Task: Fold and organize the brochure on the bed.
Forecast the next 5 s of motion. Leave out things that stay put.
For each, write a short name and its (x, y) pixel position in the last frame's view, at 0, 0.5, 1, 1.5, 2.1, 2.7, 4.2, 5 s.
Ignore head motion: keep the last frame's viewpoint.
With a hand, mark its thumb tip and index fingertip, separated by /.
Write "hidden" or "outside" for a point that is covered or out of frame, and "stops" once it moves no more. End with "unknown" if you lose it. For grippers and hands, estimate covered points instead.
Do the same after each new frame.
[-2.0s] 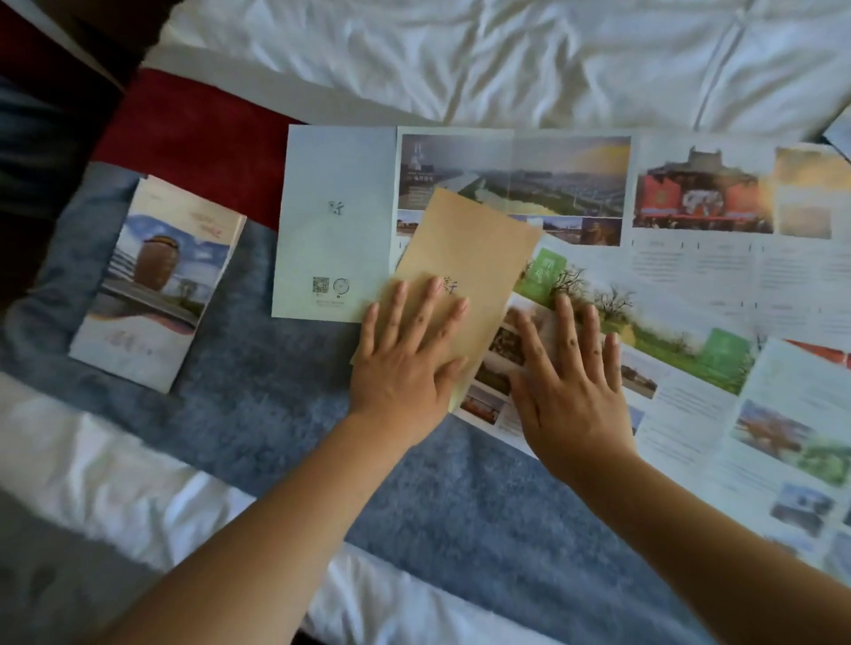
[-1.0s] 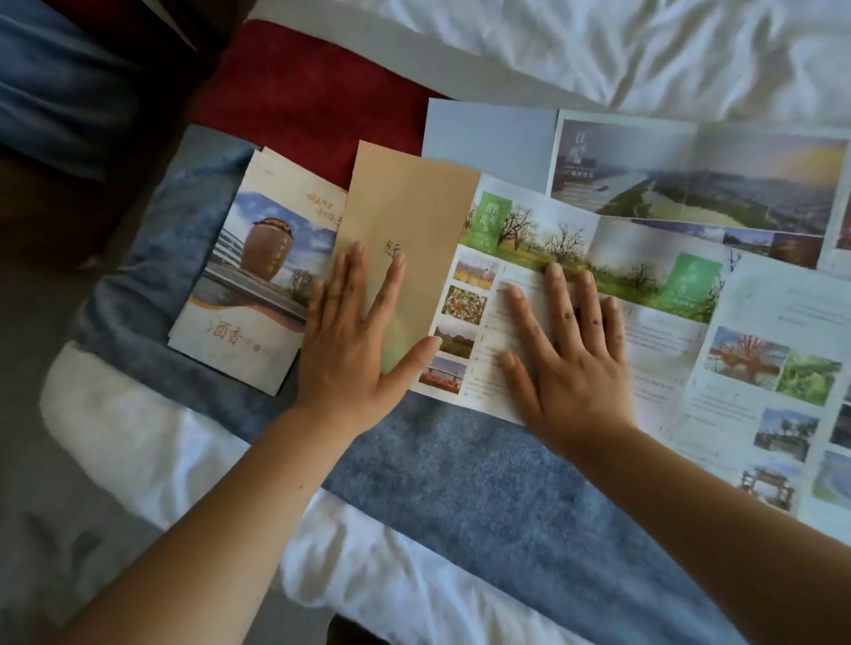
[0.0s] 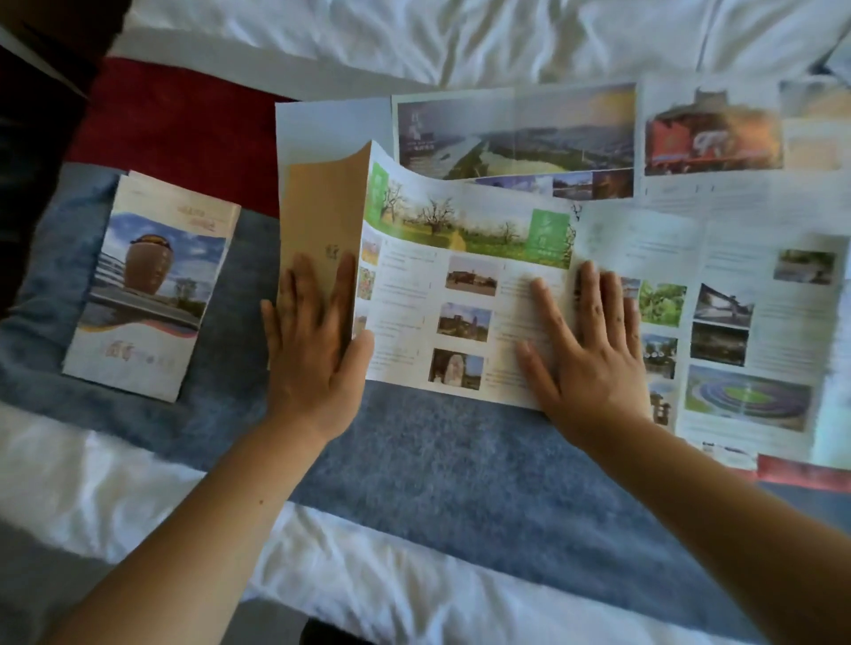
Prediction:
blossom-cover brochure with tan back panel: (565, 313) (661, 327) (725, 336) (711, 331) (541, 322) (479, 324) (606, 341) (643, 362)
left hand: (368, 320)/(341, 254) (499, 347)/(479, 271) (565, 355)/(548, 282) (567, 335)/(540, 264) (400, 351)/(376, 284) (370, 344)/(323, 276) (563, 396)/(560, 303) (648, 398)/(616, 322)
right hand: (524, 342)/(550, 277) (557, 342)/(567, 282) (629, 361)/(654, 298) (627, 361)/(651, 299) (476, 373)/(484, 306) (473, 352)/(490, 281) (576, 356)/(598, 292) (669, 389)/(700, 329)

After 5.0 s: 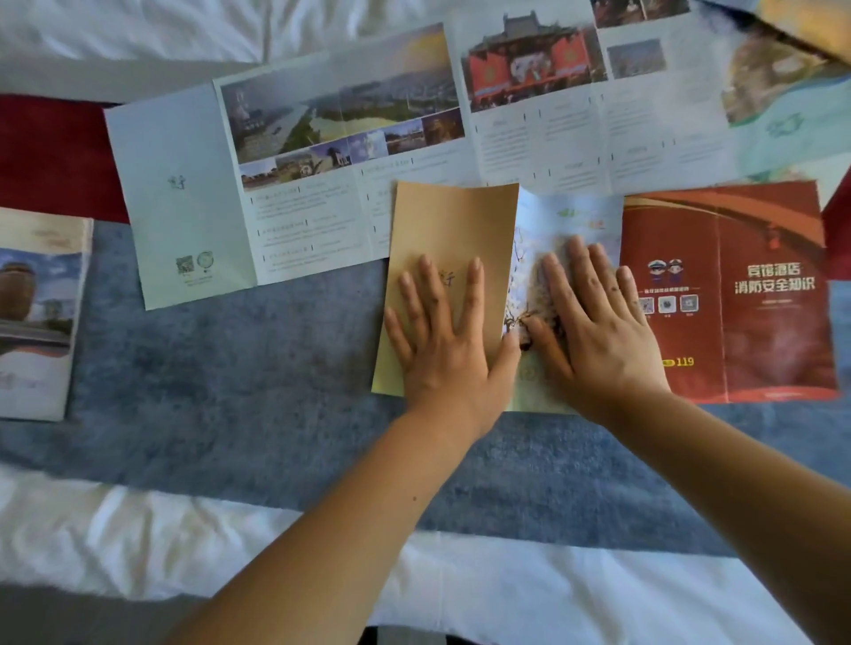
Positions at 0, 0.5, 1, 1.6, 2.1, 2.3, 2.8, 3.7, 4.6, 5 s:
blossom-cover brochure with tan back panel: (505, 295) (439, 305) (258, 326) (210, 318) (231, 316) (237, 321) (225, 317) (3, 310) (28, 309) (28, 314)
left hand: (512, 329)/(469, 261) (449, 336)/(392, 280) (272, 351)/(196, 303) (215, 348)/(207, 297) (201, 365)/(154, 294) (206, 374)/(162, 304) (298, 381)/(233, 333) (17, 368)/(11, 332) (54, 382)/(38, 346) (173, 350)/(152, 303)
right hand: (536, 318)/(557, 252) (474, 324)/(495, 258) (298, 344)/(302, 278) (247, 344)/(234, 277) (243, 354)/(249, 282) (245, 356)/(253, 286) (231, 303)/(218, 255) (19, 303)/outside (38, 327)/(9, 285) (236, 256)/(218, 200)

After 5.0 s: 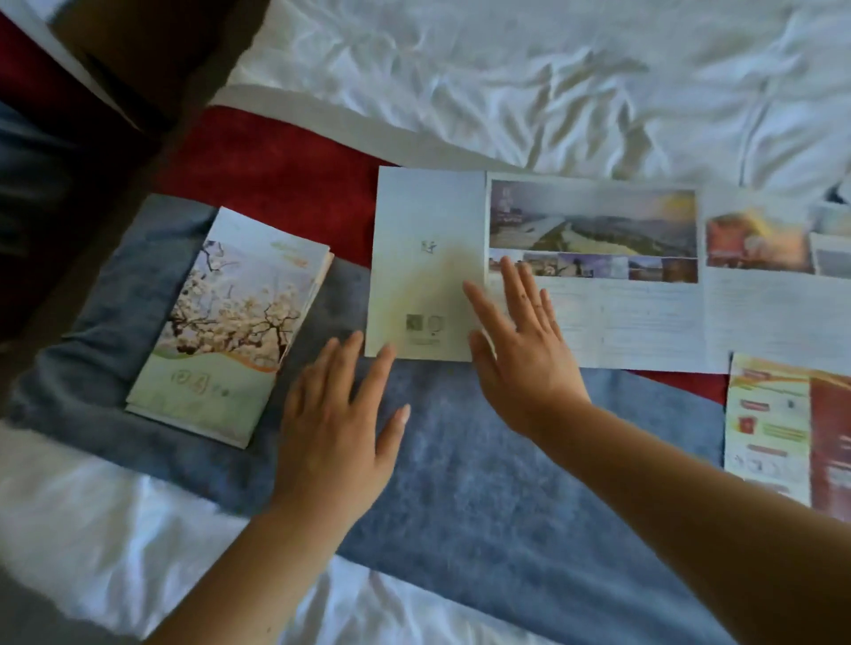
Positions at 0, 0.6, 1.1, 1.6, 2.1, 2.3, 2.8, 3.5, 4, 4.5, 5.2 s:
red fire-safety leaflet: (804, 432) (804, 432) outside outside (815, 495) (718, 461) (706, 464) (671, 467) (672, 471) (669, 463) (534, 380)
pale blue-green brochure with river and horse statue photos: (702, 277) (642, 300) (624, 345) (627, 374) (646, 372) (665, 331) (678, 369) stops
left hand: (401, 407)/(378, 351) (579, 383)/(552, 315) (545, 422)/(521, 359) (518, 453)/(497, 388) (523, 444)/(510, 383) (517, 438)/(512, 374) (571, 464)/(546, 400) (568, 430)/(529, 359) (616, 513)/(545, 386) (550, 451)/(554, 382) (440, 387)/(452, 330)
right hand: (479, 331)/(474, 276) (672, 393)/(689, 342) (702, 434)/(725, 384) (728, 455)/(756, 408) (638, 426)/(670, 385) (563, 414)/(596, 350) (612, 452)/(602, 377) (621, 456)/(628, 401) (608, 457)/(625, 400) (593, 453)/(607, 395) (527, 400)/(547, 343)

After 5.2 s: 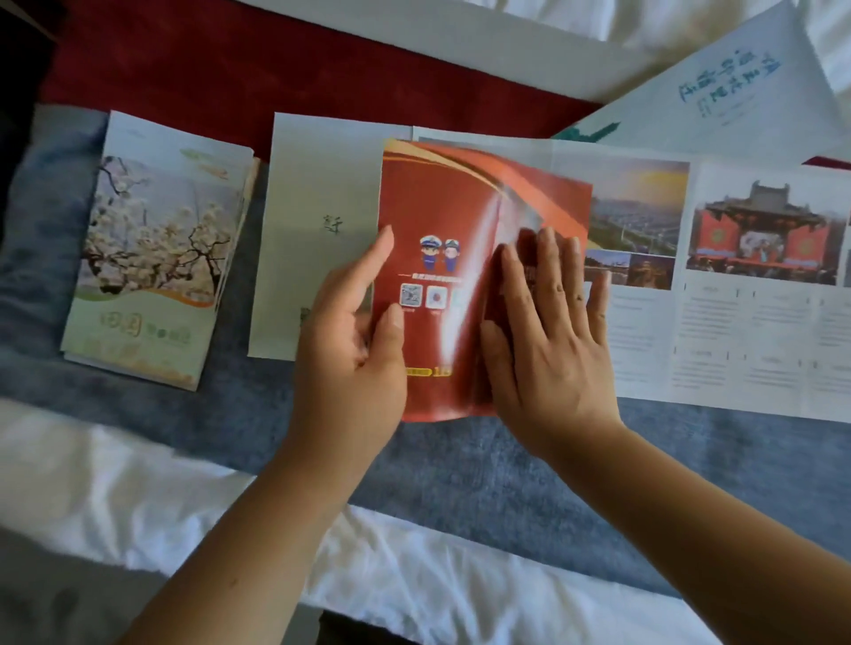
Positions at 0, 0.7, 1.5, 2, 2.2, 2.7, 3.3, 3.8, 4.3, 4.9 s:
red fire-safety leaflet: (472, 286) (444, 292) (453, 300) (465, 317) (456, 312) (467, 331) (460, 330) (470, 314) (482, 318) (503, 320)
left hand: (390, 309)/(394, 237) (432, 329)/(392, 259) (448, 344)/(387, 256) (463, 376)/(400, 282) (425, 366)/(387, 297) (474, 396)/(427, 264) (488, 374)/(441, 288) (441, 326)/(431, 301) (489, 348)/(448, 278) (513, 355)/(433, 252)
right hand: (497, 316)/(523, 245) (465, 308)/(490, 244) (478, 311)/(516, 248) (489, 256)/(524, 196) (480, 269)/(514, 206) (495, 389)/(483, 260) (506, 380)/(484, 274) (541, 300)/(544, 224) (509, 337)/(517, 296) (512, 309)/(519, 258)

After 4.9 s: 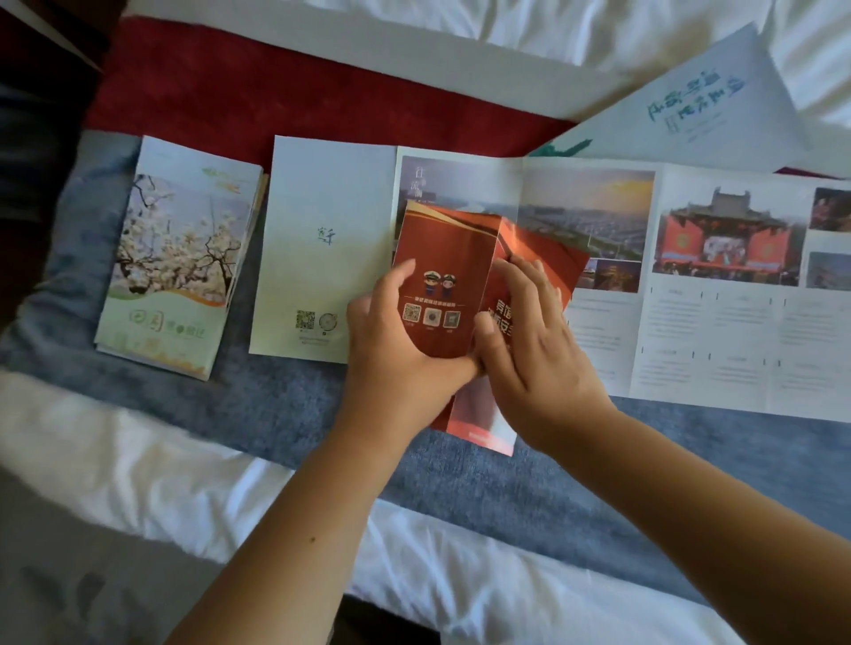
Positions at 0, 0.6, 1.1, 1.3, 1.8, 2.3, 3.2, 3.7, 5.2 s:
red fire-safety leaflet: (479, 319) (483, 274) (445, 263) (446, 255) (426, 282) (461, 287) (383, 299) (214, 246) (189, 258)
left hand: (487, 352)/(416, 258) (409, 307)/(388, 228) (393, 274)/(377, 214) (398, 271)/(364, 187) (445, 303)/(433, 233) (387, 297)/(383, 222) (413, 394)/(380, 307) (237, 349)/(208, 265) (228, 322)/(228, 288)
right hand: (484, 309)/(496, 263) (461, 317)/(514, 260) (411, 309)/(531, 186) (428, 301)/(530, 206) (467, 285)/(461, 213) (455, 313)/(433, 269) (390, 358)/(395, 276) (251, 288)/(247, 232) (246, 249)/(229, 191)

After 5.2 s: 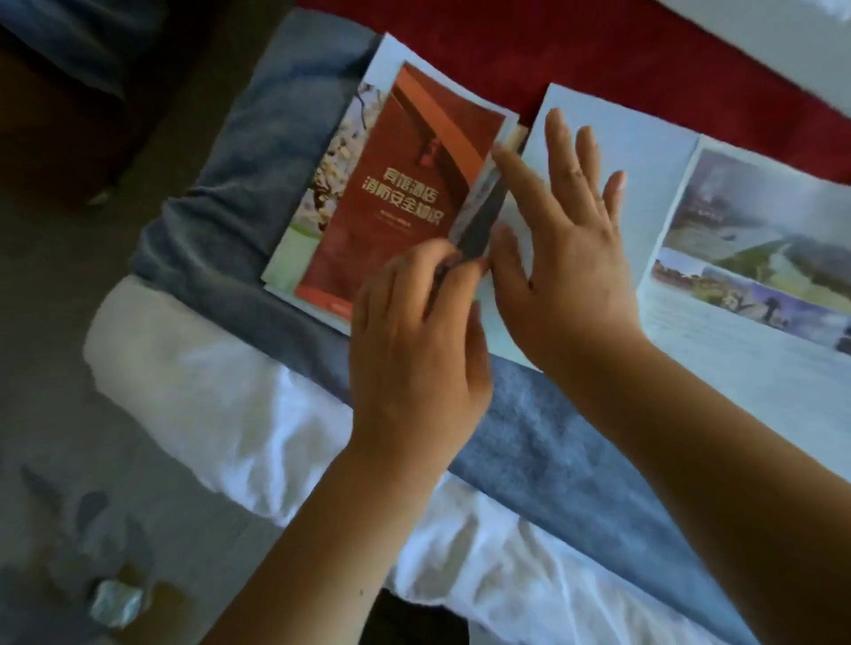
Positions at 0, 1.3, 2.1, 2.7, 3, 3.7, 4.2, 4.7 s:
pale blue-green brochure with river and horse statue photos: (751, 293) outside outside outside outside outside outside outside
left hand: (465, 308)/(472, 265) (683, 430)/(687, 345) (796, 447)/(715, 319) outside/(814, 348) outside/(840, 365) (830, 494)/(778, 373) (615, 411)/(593, 308) (736, 469)/(657, 325)
right hand: (505, 222)/(507, 143) (813, 479)/outside (802, 467)/outside outside outside outside (821, 486)/outside (816, 482)/outside

